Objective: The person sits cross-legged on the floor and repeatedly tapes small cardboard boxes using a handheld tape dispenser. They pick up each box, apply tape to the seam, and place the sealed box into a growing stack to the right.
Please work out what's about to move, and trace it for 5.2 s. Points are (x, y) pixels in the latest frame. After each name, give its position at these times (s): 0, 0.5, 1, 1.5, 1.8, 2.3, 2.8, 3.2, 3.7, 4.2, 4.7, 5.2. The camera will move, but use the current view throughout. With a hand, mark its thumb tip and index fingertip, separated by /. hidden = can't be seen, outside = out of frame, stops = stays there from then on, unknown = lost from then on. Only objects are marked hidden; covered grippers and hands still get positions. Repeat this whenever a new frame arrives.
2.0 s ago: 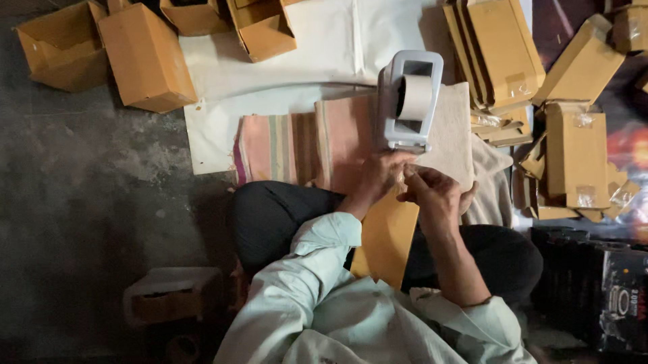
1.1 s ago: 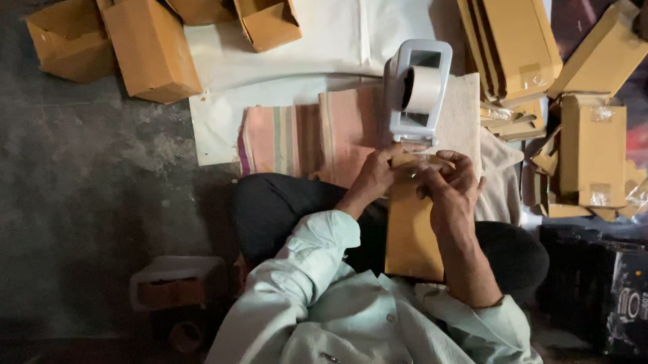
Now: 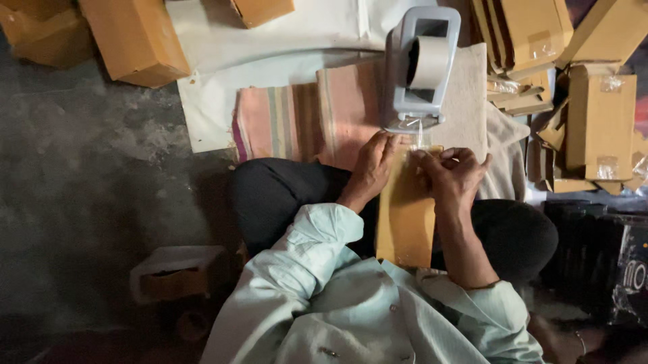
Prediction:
small brown cardboard box: (407, 207) (407, 207) (408, 212) (409, 215) (406, 236) (409, 243) (394, 229) (463, 169) hidden hidden hidden hidden
small brown cardboard box: (601, 124) (601, 124) (601, 124) (601, 124) (601, 124) (601, 124) (601, 124) (601, 124) (601, 124) (579, 133) (558, 125) (371, 207)
left hand: (395, 137)/(399, 138) (408, 148)/(403, 146) (422, 136)/(422, 143) (421, 148)/(419, 151) (411, 187)/(414, 156) (420, 209)/(405, 194) (408, 195)/(385, 172) (344, 186)/(349, 126) (356, 157)/(355, 160) (359, 164)/(349, 165) (347, 154)/(352, 159) (363, 147)/(341, 150)
right hand: (425, 154)/(444, 155) (412, 163)/(451, 167) (415, 171)/(415, 167) (415, 181)/(417, 172) (398, 228)/(415, 207) (399, 245)/(410, 209) (393, 239)/(404, 212) (478, 205)/(477, 189) (533, 136)/(521, 134) (570, 156)/(618, 144) (568, 173)/(580, 165) (378, 224)/(402, 183)

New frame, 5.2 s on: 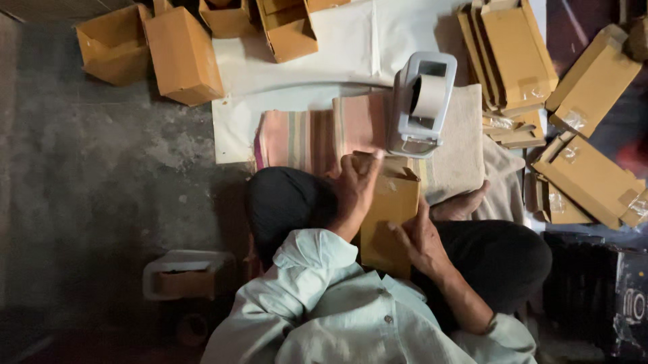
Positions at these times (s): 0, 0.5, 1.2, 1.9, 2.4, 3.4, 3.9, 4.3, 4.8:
small brown cardboard box: (387, 214) (399, 227) (399, 222) (399, 223) (398, 226) (400, 226) (401, 224) (403, 210) (409, 210)
left hand: (379, 159)/(359, 163) (386, 169)/(389, 165) (380, 171)/(375, 173) (389, 172)/(390, 170) (394, 180)/(391, 180) (398, 180)/(400, 180) (400, 180)/(396, 176) (408, 161)/(409, 153) (424, 165)/(427, 153)
right hand: (393, 228)/(415, 191) (415, 193)/(428, 178) (434, 179)/(430, 171) (423, 177)/(413, 179) (421, 181)/(412, 183) (420, 178)/(411, 184) (417, 195)/(422, 179) (439, 145)/(445, 139) (425, 109)/(446, 105)

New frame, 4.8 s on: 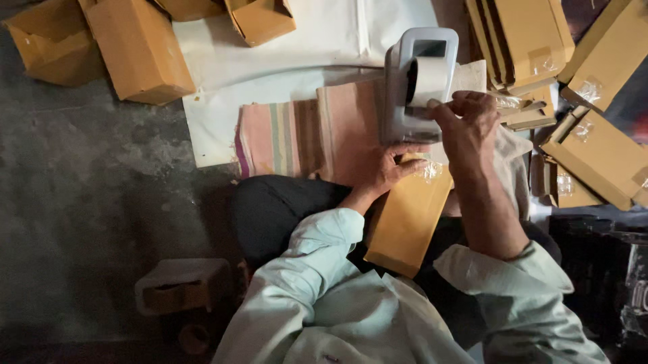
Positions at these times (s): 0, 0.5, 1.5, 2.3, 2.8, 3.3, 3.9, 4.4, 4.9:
small brown cardboard box: (409, 215) (417, 218) (421, 223) (415, 227) (409, 234) (423, 271) (428, 270) (393, 254) (545, 151)
left hand: (426, 164)/(429, 150) (413, 156)/(416, 148) (404, 162)/(397, 140) (429, 155)/(427, 156) (410, 157)/(407, 152) (408, 245)/(421, 218) (452, 257)/(422, 236) (396, 218)/(374, 208) (342, 191)/(349, 174)
right hand: (429, 106)/(453, 99) (424, 172)/(431, 165) (422, 166)/(449, 175) (420, 177)/(436, 170) (412, 192)/(418, 182) (405, 253)/(427, 234) (407, 266)/(420, 242) (399, 272)/(410, 244) (545, 184)/(562, 156)

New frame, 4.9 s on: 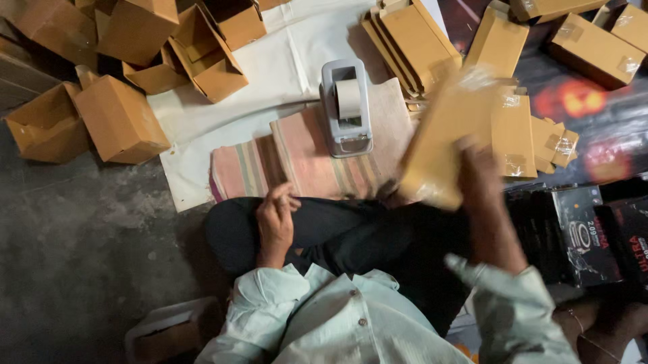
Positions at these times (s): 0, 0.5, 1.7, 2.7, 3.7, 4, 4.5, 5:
small brown cardboard box: (512, 132) (503, 132) (303, 217) (332, 218) (338, 215) (339, 206) (326, 203) (325, 211)
left hand: (284, 190)/(291, 179) (305, 192)/(304, 193) (294, 179)/(290, 180) (326, 170)/(320, 186) (346, 184)/(335, 176) (348, 179)/(338, 163) (341, 172)/(336, 159) (338, 174)/(337, 164)
right hand: (460, 164)/(464, 139) (490, 123)/(504, 124) (322, 226)/(339, 189) (353, 173)/(354, 164) (358, 173)/(364, 162) (360, 143)/(364, 137) (342, 137)/(357, 137) (352, 165)/(358, 158)

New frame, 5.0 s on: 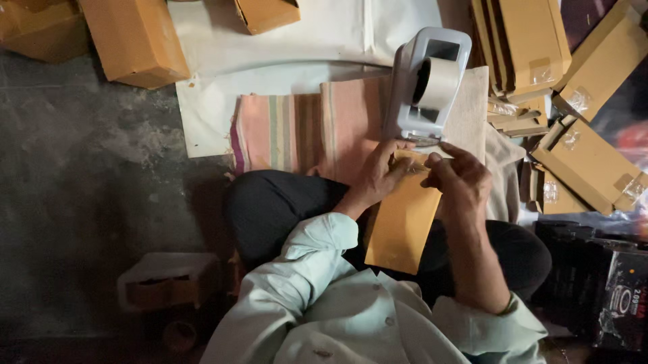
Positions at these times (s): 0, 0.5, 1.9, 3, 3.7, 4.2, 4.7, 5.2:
small brown cardboard box: (403, 212) (410, 214) (408, 219) (411, 249) (413, 255) (374, 236) outside hidden
small brown cardboard box: (591, 165) (591, 165) (591, 165) (591, 165) (591, 165) (591, 165) (591, 165) (602, 173)
left hand: (410, 159)/(410, 145) (406, 160)/(409, 145) (397, 163)/(400, 143) (412, 198)/(422, 172) (432, 246)/(413, 225) (372, 187)/(351, 181) (353, 191)/(344, 186) (364, 184)/(346, 183)
right hand: (434, 157)/(440, 147) (431, 173)/(454, 174) (422, 176)/(417, 175) (403, 240)/(418, 220) (402, 264)/(409, 234) (391, 257)/(401, 247) (630, 180)/(610, 164) (542, 142)/(579, 138)

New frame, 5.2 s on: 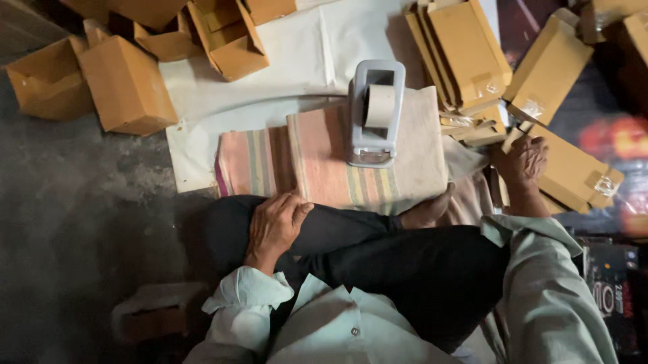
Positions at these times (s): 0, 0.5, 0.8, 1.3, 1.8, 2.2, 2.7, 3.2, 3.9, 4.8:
small brown cardboard box: (565, 168) (544, 204) (395, 227) (388, 236) (392, 221) (391, 240) (377, 201) (351, 251) (355, 250) (363, 260)
left hand: (312, 202)/(300, 204) (306, 191)/(316, 200) (355, 222)/(363, 214) (355, 245)/(343, 204) (324, 297)/(306, 263) (342, 252)/(334, 215) (308, 213)/(303, 194) (322, 191)/(318, 181) (339, 204)/(315, 180) (353, 221)/(352, 212)
right hand: (496, 146)/(527, 138) (492, 200)/(515, 192) (383, 284)/(393, 279) (428, 237)/(432, 225) (440, 232)/(439, 218) (440, 235)/(440, 215) (396, 252)/(383, 257) (363, 237)/(382, 207) (378, 213)/(374, 206) (388, 215)/(378, 210)

